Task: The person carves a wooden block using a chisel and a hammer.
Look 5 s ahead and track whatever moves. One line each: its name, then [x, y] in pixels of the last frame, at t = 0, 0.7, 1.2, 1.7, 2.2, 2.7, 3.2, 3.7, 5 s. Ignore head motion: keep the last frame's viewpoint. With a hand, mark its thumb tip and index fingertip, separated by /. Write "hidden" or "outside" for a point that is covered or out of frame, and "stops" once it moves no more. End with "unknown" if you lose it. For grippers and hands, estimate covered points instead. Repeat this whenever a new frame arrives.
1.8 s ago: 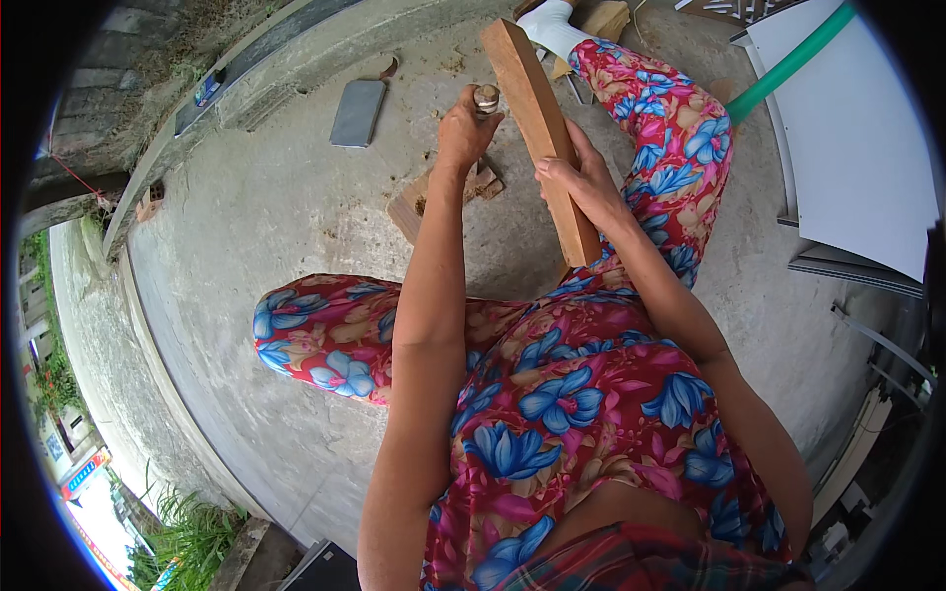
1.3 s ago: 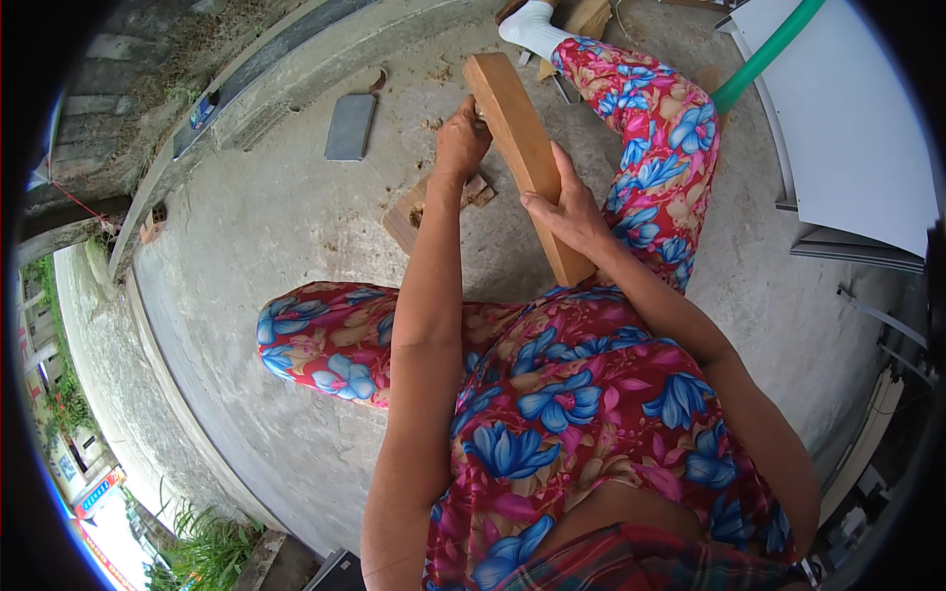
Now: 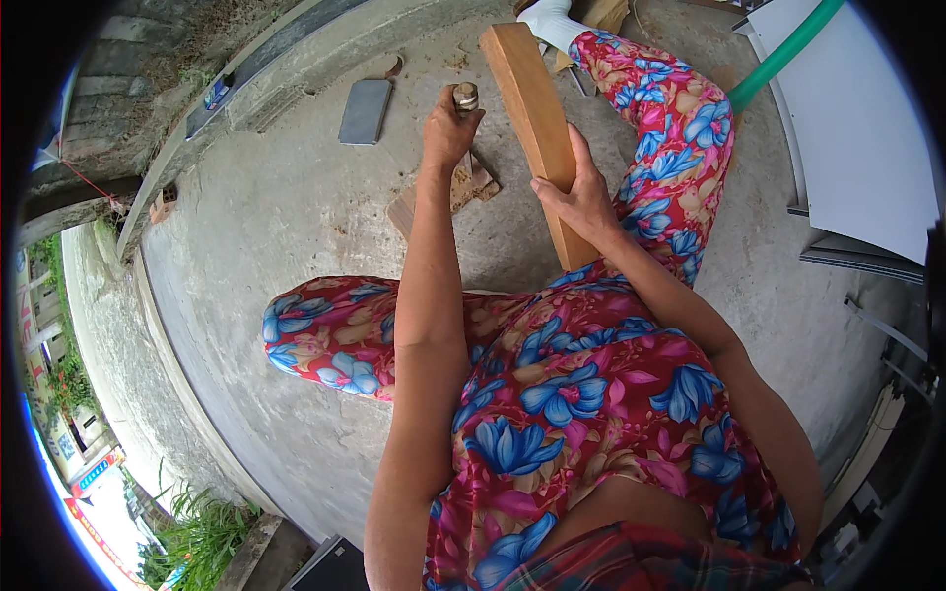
long wooden beam used as a mallet: [542, 140] [535, 132] [537, 148] [533, 155] [534, 134] [528, 131] [510, 145] [515, 130] [491, 145]
wood-handled chisel: [466, 105] [478, 107] [484, 109] [476, 111] [458, 107] [453, 112] [456, 113] [459, 113] [437, 124]
left hand: [482, 112]/[461, 92] [487, 115]/[473, 95] [494, 117]/[480, 95] [489, 119]/[473, 99] [475, 112]/[456, 94] [469, 116]/[447, 99] [469, 118]/[450, 101] [471, 120]/[452, 105] [456, 119]/[433, 110]
right hand: [535, 182]/[566, 123] [528, 185]/[559, 118] [530, 192]/[558, 131] [529, 195]/[551, 135] [532, 180]/[560, 116] [526, 179]/[553, 112] [515, 185]/[533, 118] [516, 182]/[539, 113] [502, 183]/[512, 114]

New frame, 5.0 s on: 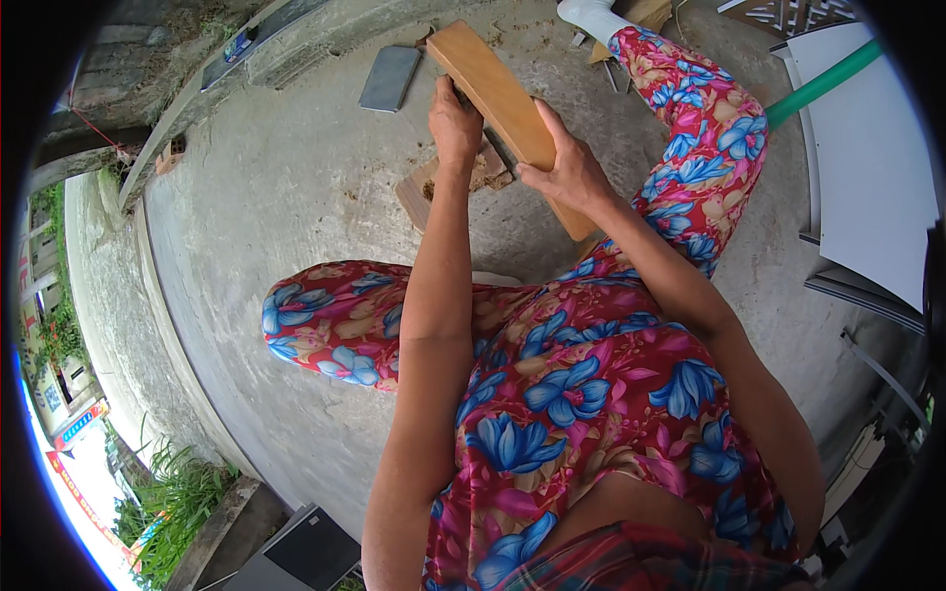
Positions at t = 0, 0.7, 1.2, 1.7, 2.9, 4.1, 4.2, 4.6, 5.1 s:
long wooden beam used as a mallet: [517, 124] [518, 111] [527, 99] [537, 96] [543, 101] [420, 108] [416, 112] [436, 119] [416, 121]
wood-handled chisel: [461, 96] [458, 89] [467, 80] [462, 80] [429, 132] stops
left hand: [482, 93]/[459, 81] [479, 81]/[459, 72] [486, 75]/[466, 67] [476, 76]/[451, 65] [431, 111]/[403, 109] [413, 104]/[393, 105] [411, 102]/[392, 103] [409, 103]/[390, 107] [411, 105]/[391, 110]
right hand: [524, 164]/[543, 95] [522, 152]/[538, 83] [526, 149]/[548, 80] [533, 139]/[559, 73] [537, 136]/[561, 78] [450, 147]/[428, 72] [441, 144]/[423, 68] [454, 150]/[435, 85] [440, 154]/[420, 80]

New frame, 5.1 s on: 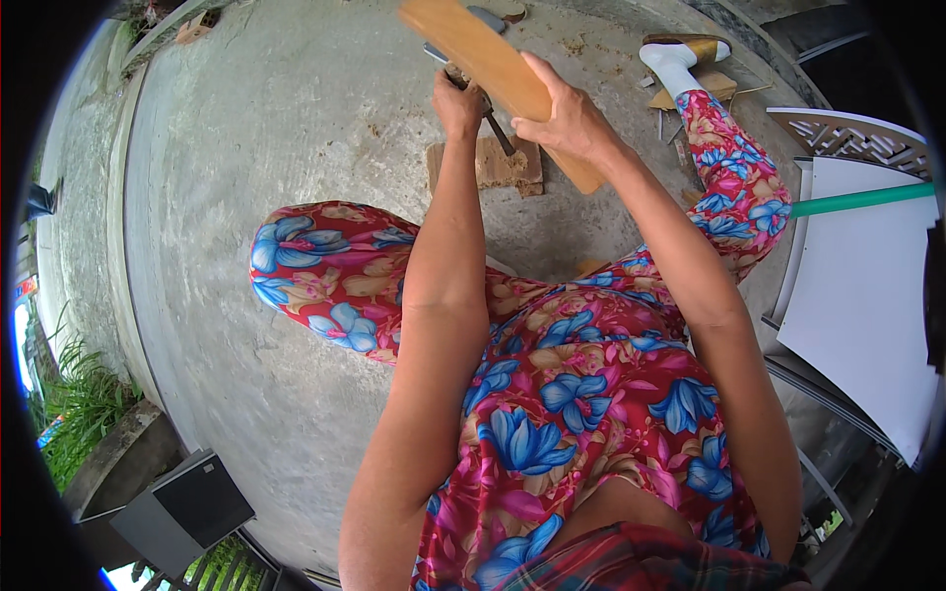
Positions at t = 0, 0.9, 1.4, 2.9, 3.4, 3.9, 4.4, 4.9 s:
long wooden beam used as a mallet: [508, 83] [624, 203] [562, 215] [616, 108] [539, 93] [517, 76] [519, 111] [584, 222]
wood-handled chisel: [485, 112] [491, 115] [486, 114] [489, 106] [503, 122] [495, 117] [500, 141] [469, 112]
left hand: [483, 76]/[459, 73] [490, 94]/[463, 87] [486, 89]/[462, 85] [493, 87]/[466, 80] [511, 111]/[491, 101] [502, 109]/[486, 103] [494, 119]/[481, 117] [469, 97]/[454, 100]
right hand: [518, 122]/[528, 51] [648, 236]/[631, 176] [577, 240]/[564, 196] [628, 147]/[630, 85] [557, 128]/[553, 71] [543, 113]/[535, 51] [541, 140]/[532, 86] [584, 238]/[583, 203]

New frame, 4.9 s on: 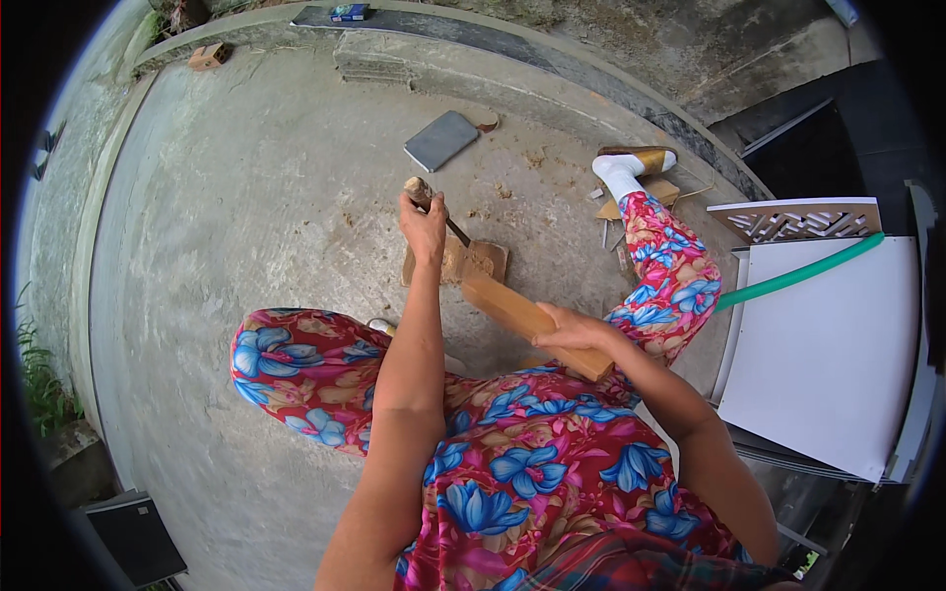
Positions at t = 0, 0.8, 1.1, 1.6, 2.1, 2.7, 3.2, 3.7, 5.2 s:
long wooden beam used as a mallet: [535, 325] [526, 287] [569, 248] [570, 222] [449, 222] [479, 191] [459, 207] [481, 215] [478, 220]
carved wooden block: [455, 263] [453, 230] stops
left hand: [438, 195]/[423, 195] [426, 189]/[412, 194] [448, 202]/[431, 206] [446, 211]/[424, 211] [430, 216]/[412, 215] [451, 214]/[432, 216] [451, 210]/[434, 209] [452, 213]/[432, 213] [450, 203]/[428, 198]
right hand: [534, 343]/[536, 305] [523, 300]/[527, 265] [565, 266]/[583, 232] [568, 249]/[588, 206] [485, 257]/[464, 184] [502, 232]/[487, 168] [496, 246]/[470, 176] [507, 245]/[486, 188] [501, 252]/[486, 189]

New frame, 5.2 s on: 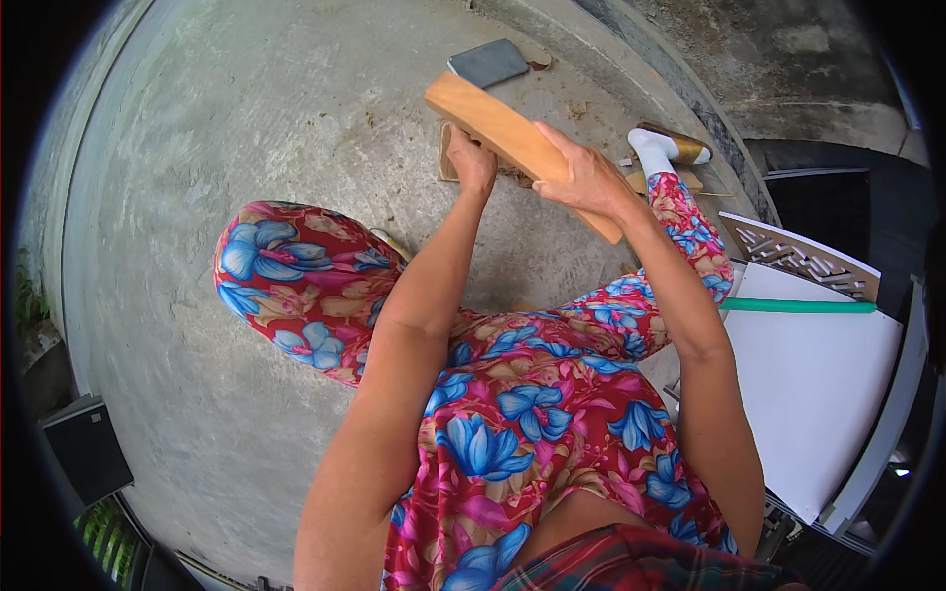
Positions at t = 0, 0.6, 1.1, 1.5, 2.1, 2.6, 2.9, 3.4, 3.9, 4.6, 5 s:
long wooden beam used as a mallet: [525, 148] [585, 135] [575, 190] [591, 219] [632, 234] [611, 239] [602, 239] [599, 252] [605, 252] [598, 254] [599, 258]
wood-handled chisel: hidden [498, 131] [528, 148] [545, 163] [566, 195] [567, 178] [571, 179] [570, 192] [572, 179] [571, 173] [568, 172]
left hand: [491, 126]/[468, 115] [508, 129]/[484, 122] [542, 163]/[535, 142] [549, 174]/[548, 151] [557, 200]/[573, 177] [563, 187]/[573, 164] [565, 187]/[572, 167] [568, 196]/[574, 178] [571, 187]/[572, 170] [570, 182]/[572, 161] [568, 180]/[571, 156]
right hand: [542, 186]/[540, 119] [579, 181]/[606, 123] [570, 237]/[603, 182] [571, 268]/[614, 218] [607, 277]/[649, 237] [584, 282]/[637, 240] [581, 279]/[630, 236] [579, 282]/[627, 245] [582, 288]/[633, 248] [577, 290]/[627, 251] [576, 289]/[624, 249]

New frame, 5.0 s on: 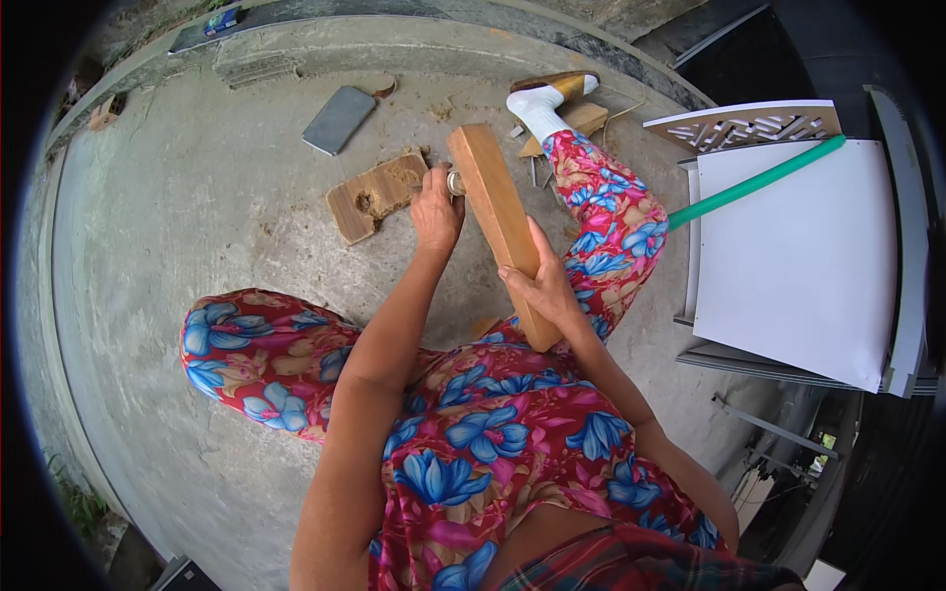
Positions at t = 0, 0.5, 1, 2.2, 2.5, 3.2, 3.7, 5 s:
long wooden beam used as a mallet: [507, 233] [522, 216] [519, 223] [513, 235] [530, 228] [496, 162] [396, 158] [384, 160]
wood-handled chisel: [452, 182] [457, 185] [454, 187] [454, 188] [424, 164] [362, 157] [346, 162] hidden
left hand: [457, 188]/[446, 166] [458, 190]/[459, 171] [459, 192]/[455, 175] [452, 194]/[454, 177] [436, 164]/[421, 153] [370, 145]/[352, 150] [365, 146]/[347, 148] [365, 147]/[344, 147]
right hand: [501, 271]/[527, 214] [515, 261]/[544, 207] [509, 271]/[539, 213] [509, 273]/[533, 222] [525, 255]/[541, 216] [491, 195]/[509, 149] [408, 193]/[404, 128] [411, 189]/[385, 131]

